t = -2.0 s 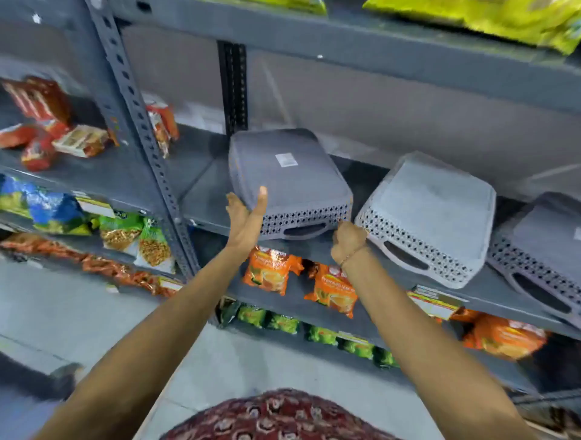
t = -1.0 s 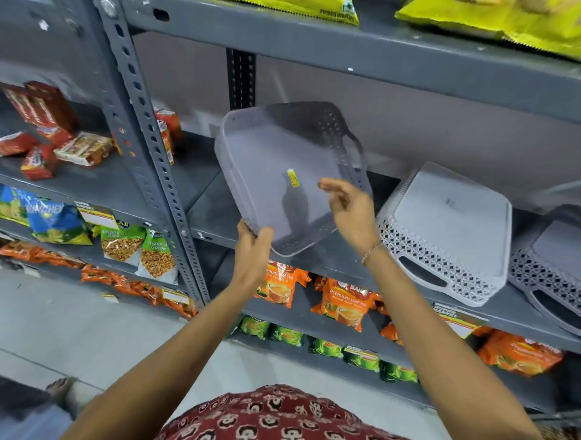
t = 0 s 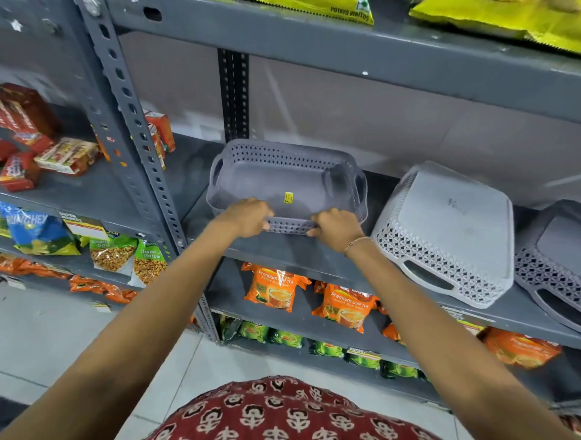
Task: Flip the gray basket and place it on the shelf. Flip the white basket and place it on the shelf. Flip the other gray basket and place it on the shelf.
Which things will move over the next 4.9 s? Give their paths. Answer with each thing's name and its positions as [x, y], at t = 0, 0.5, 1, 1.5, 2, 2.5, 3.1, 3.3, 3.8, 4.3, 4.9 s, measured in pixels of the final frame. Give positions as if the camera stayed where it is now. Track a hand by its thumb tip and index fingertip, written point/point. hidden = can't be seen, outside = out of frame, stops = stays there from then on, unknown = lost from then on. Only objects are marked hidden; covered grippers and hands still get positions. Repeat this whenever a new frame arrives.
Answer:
gray plastic basket: [287, 186] [286, 189] [263, 186] stops
white plastic basket: [447, 232] [447, 232] [447, 232] [444, 222] [447, 208] [443, 222] [442, 216] [439, 219] [441, 224] [434, 224] [434, 224]
gray plastic basket: [556, 259] [556, 259] [556, 259] [556, 259] [556, 259] [556, 259] [556, 259] [556, 259] [556, 259] [556, 259] [536, 256]
left hand: [268, 227]/[264, 229] [264, 230]/[254, 232] [415, 242]/[419, 217] [452, 293]/[461, 228] [457, 220]/[431, 206] [463, 247]/[434, 220] [433, 259]/[428, 261] [412, 253]/[410, 256] [414, 258]/[417, 251] outside outside
right hand: [310, 231]/[317, 226] [297, 235]/[311, 233] [509, 238]/[488, 239] [521, 275]/[516, 271] [512, 274]/[486, 243] [505, 258]/[496, 258] [476, 255]/[475, 258] [458, 258]/[461, 263] [449, 258]/[448, 260] outside outside

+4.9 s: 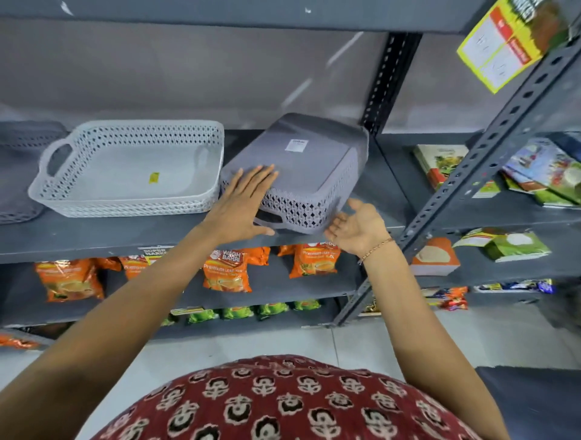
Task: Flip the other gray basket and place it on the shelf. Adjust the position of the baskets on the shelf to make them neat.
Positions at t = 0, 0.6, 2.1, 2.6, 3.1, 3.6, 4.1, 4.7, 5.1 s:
gray plastic basket: [16, 171] [16, 171] [16, 171] [16, 171] [16, 171] [16, 171] [16, 171] [16, 171] outside
white plastic basket: [133, 169] [133, 169] [133, 169] [135, 168] [145, 168] [145, 168] [144, 169] [129, 170] [123, 171]
gray plastic basket: [297, 172] [295, 140] [322, 167] [325, 165] [318, 162] [320, 162] [322, 164] [329, 164] [329, 164]
left hand: [278, 230]/[273, 167] [262, 146]/[263, 152] [212, 217]/[193, 173] [188, 208]/[198, 198] [201, 206]/[210, 200] [204, 208]/[213, 200] [205, 211]/[214, 203] [93, 173]/[103, 164] [1, 231]/[5, 200]
right hand: [347, 193]/[329, 200] [352, 199]/[339, 180] [291, 218]/[290, 198] [289, 209]/[292, 210] [285, 202]/[287, 207] [286, 205]/[289, 210] [283, 210]/[289, 213] [135, 171]/[156, 188] [71, 215]/[81, 206]

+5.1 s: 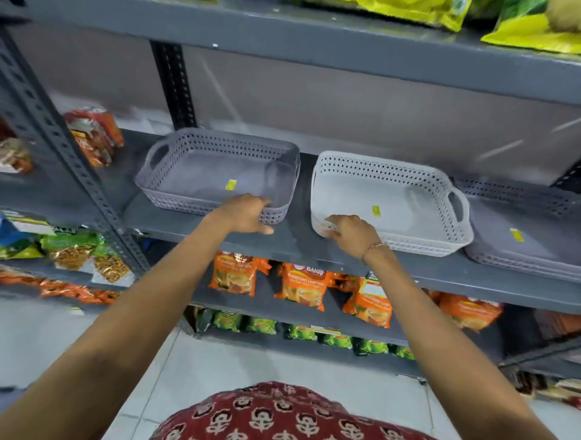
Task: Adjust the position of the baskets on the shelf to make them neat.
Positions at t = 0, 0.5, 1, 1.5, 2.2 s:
gray plastic basket: [221, 175] [231, 187] [237, 177] [236, 183] [234, 181]
left hand: [271, 231]/[266, 203] [273, 232]/[272, 230] [274, 221]/[271, 221] [275, 228]/[275, 225] [285, 230]/[279, 221]
right hand: [329, 230]/[327, 222] [333, 232]/[332, 229] [333, 233]/[336, 236] [332, 232]/[332, 233] [327, 225]/[329, 228]

